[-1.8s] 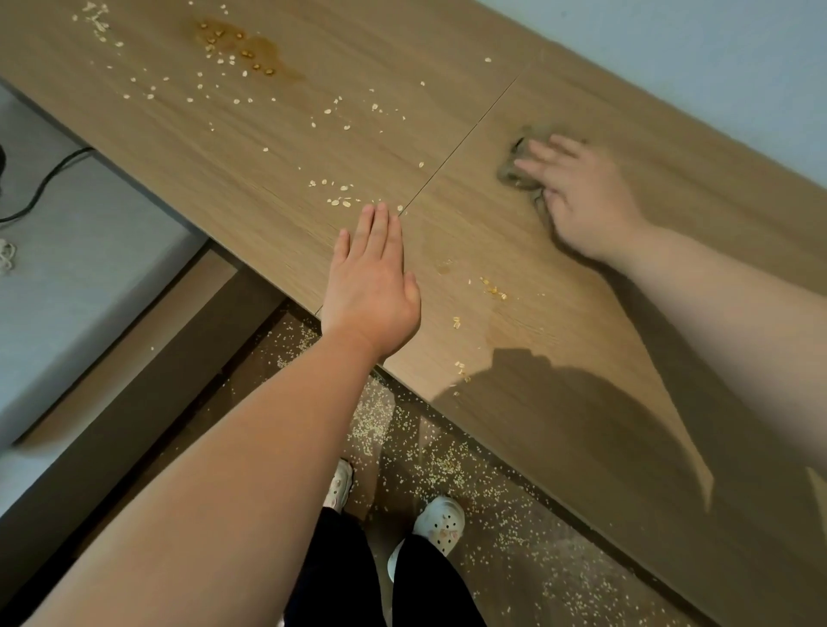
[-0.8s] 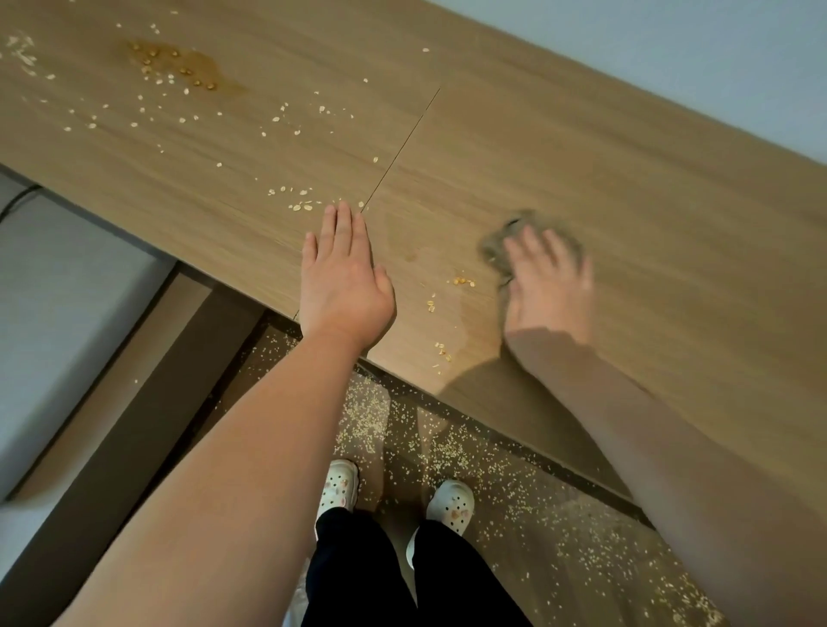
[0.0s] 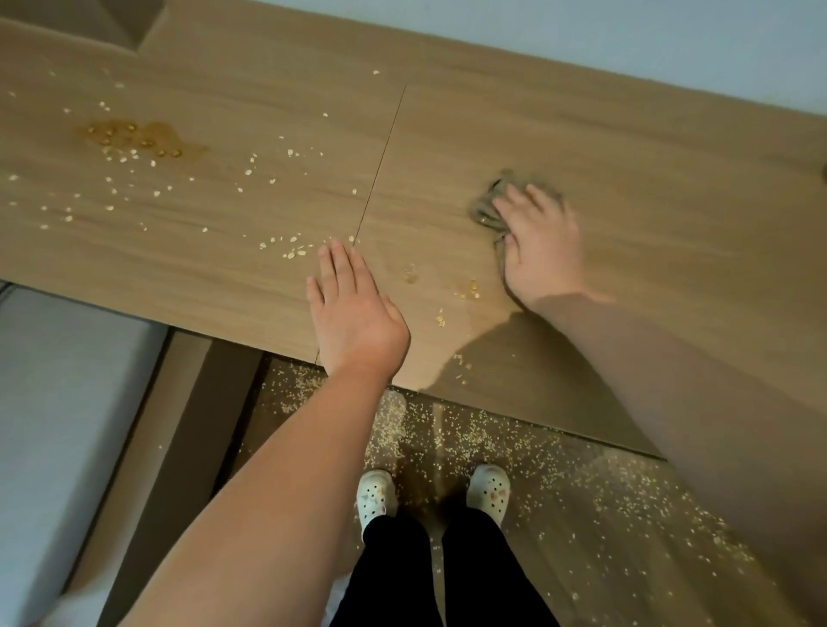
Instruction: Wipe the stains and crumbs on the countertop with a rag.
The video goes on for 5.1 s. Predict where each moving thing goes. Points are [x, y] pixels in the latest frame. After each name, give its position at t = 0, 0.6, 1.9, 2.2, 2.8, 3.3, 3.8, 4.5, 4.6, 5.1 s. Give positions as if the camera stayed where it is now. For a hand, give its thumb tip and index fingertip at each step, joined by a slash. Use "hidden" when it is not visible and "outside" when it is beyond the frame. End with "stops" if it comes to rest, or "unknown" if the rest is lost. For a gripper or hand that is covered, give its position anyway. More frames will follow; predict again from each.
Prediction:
gray-brown rag: [509, 204] [569, 293] [488, 264] [409, 348] [464, 193] [375, 346] [425, 318] [460, 267] [496, 232] [510, 256]
left hand: [375, 290]/[341, 242] [376, 293]/[346, 244] [344, 300]/[335, 242] [341, 298]/[336, 241] [339, 298]/[336, 242] [337, 299]/[338, 243] [347, 308]/[343, 248] stops
right hand: [512, 233]/[498, 197] [580, 318]/[559, 282] [484, 296]/[477, 253] [414, 384]/[399, 351] [444, 209]/[454, 183] [381, 378]/[359, 365] [401, 360]/[405, 331] [457, 305]/[449, 271] [477, 265]/[490, 232] [471, 276]/[495, 242]

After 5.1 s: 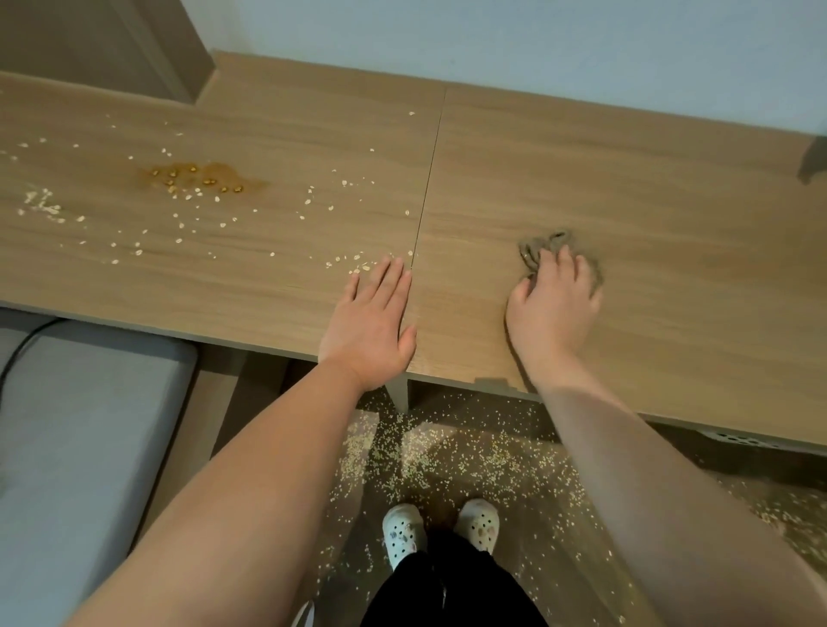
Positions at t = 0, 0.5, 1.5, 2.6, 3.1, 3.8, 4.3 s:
gray-brown rag: [556, 259] [589, 254] [467, 251] [416, 288] [410, 198] [378, 113] [353, 108]
left hand: [415, 317]/[406, 262] [418, 317]/[405, 266] [254, 275]/[210, 242] [260, 273]/[215, 242] [263, 258]/[215, 241] [259, 258]/[210, 238] [255, 264]/[208, 237]
right hand: [523, 279]/[539, 248] [579, 282]/[580, 252] [429, 267]/[458, 243] [389, 314]/[412, 278] [397, 225]/[405, 194] [382, 130]/[377, 108] [360, 126]/[348, 106]

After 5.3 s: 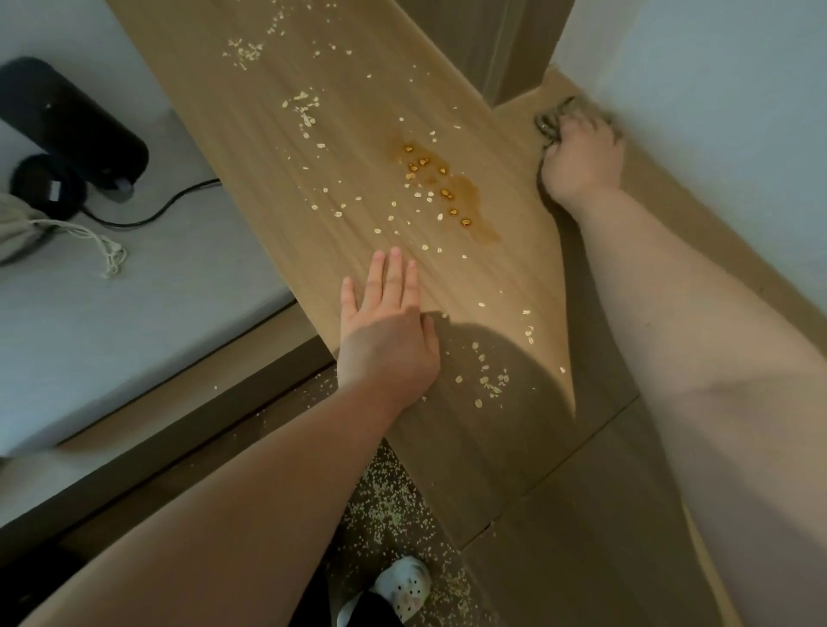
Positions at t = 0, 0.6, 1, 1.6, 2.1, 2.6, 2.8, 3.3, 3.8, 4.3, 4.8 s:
gray-brown rag: [566, 124] [485, 160] [514, 229] [668, 253] [679, 281] [617, 285] [559, 298] [379, 396] [417, 448] [585, 424] [581, 359]
left hand: [426, 303]/[406, 248] [427, 305]/[405, 249] [427, 306]/[405, 249] [422, 307]/[406, 249] [422, 308]/[405, 250] [413, 319]/[413, 254] [375, 284]/[386, 229] stops
right hand: [555, 146]/[562, 117] [500, 180]/[479, 154] [533, 263]/[504, 236] [682, 280]/[667, 246] [672, 309]/[684, 275] [605, 313]/[619, 272] [546, 336]/[553, 291] [360, 448]/[364, 398] [385, 488]/[404, 442] [543, 424]/[578, 406] [538, 344]/[586, 338]

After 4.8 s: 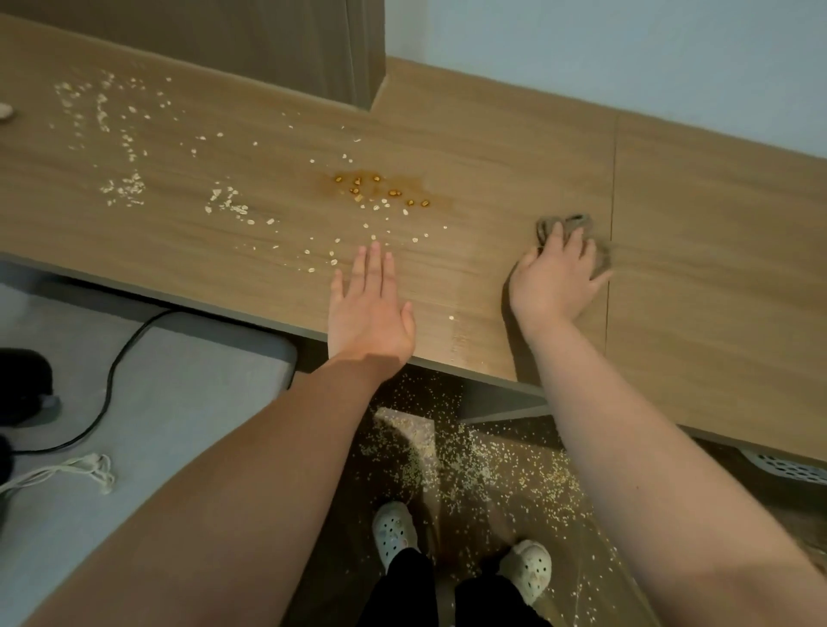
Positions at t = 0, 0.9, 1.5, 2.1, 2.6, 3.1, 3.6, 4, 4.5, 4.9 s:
gray-brown rag: [567, 238] [495, 158] [425, 97] [337, 137] [361, 225] [389, 183] [414, 133] [392, 131] [393, 200] [395, 193]
left hand: [407, 294]/[384, 244] [265, 252]/[205, 249] [268, 250]/[202, 249] [269, 251]/[201, 250] [265, 250]/[201, 249] stops
right hand: [536, 248]/[557, 224] [488, 176]/[495, 149] [422, 110]/[421, 86] [341, 142]/[321, 123] [385, 232]/[354, 239] [374, 150]/[368, 143] [420, 138]/[404, 98] [400, 152]/[392, 136] [408, 215]/[395, 192] [412, 208]/[398, 187]

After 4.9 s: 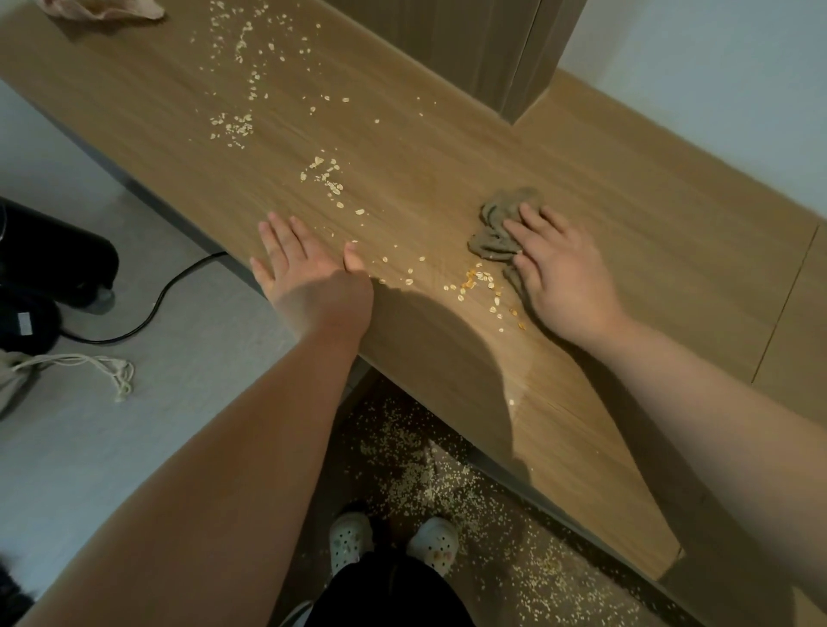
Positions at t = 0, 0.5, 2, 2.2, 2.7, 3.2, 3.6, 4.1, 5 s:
gray-brown rag: [507, 228] [516, 195] [488, 224] [450, 252] [471, 235] [537, 264] [463, 303] [453, 252] [420, 145]
left hand: [339, 241]/[281, 214] [339, 241]/[281, 212] [283, 211]/[237, 171] [286, 213]/[242, 172] [291, 213]/[248, 171] [293, 212]/[252, 173] [292, 212]/[253, 172] [293, 218]/[257, 175] [290, 216]/[253, 169]
right hand: [519, 252]/[512, 220] [526, 217]/[514, 189] [474, 244]/[487, 210] [463, 276]/[457, 243] [482, 261]/[472, 227] [539, 290]/[546, 256] [435, 326]/[470, 294] [454, 280]/[472, 244] [423, 168]/[432, 131]

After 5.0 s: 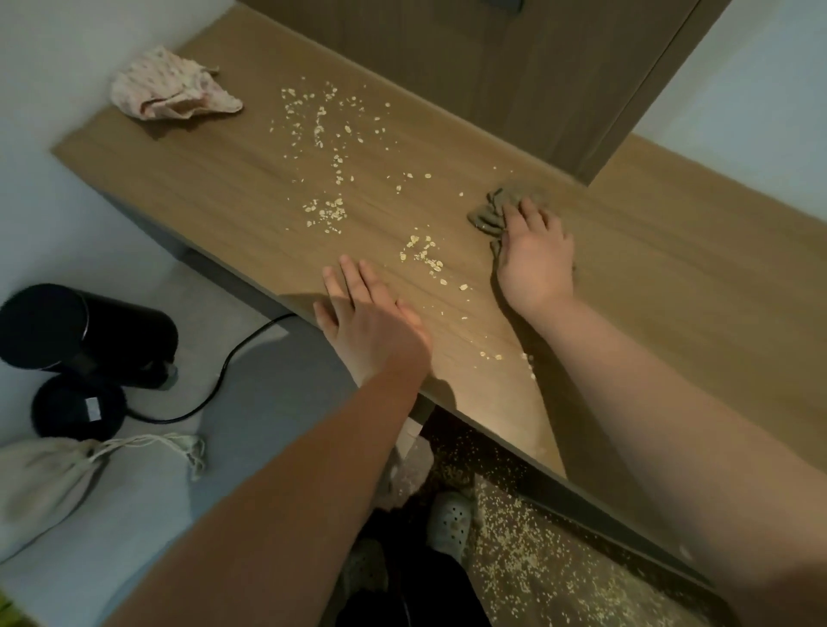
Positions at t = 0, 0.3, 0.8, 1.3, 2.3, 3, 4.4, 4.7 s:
gray-brown rag: [505, 215] [525, 184] [464, 183] [419, 194] [375, 193] [268, 11] [305, 154] [294, 128]
left hand: [395, 297]/[355, 254] [350, 275]/[311, 233] [313, 218]/[259, 201] [318, 220]/[259, 195] [312, 223]/[260, 195] [206, 177]/[152, 160] [217, 178]/[162, 157] [217, 179]/[160, 156]
right hand: [513, 237]/[515, 200] [527, 209]/[536, 173] [479, 193]/[472, 163] [439, 210]/[424, 188] [394, 190]/[374, 188] [283, 6]/[266, 4] [342, 165]/[295, 155] [326, 142]/[280, 127]

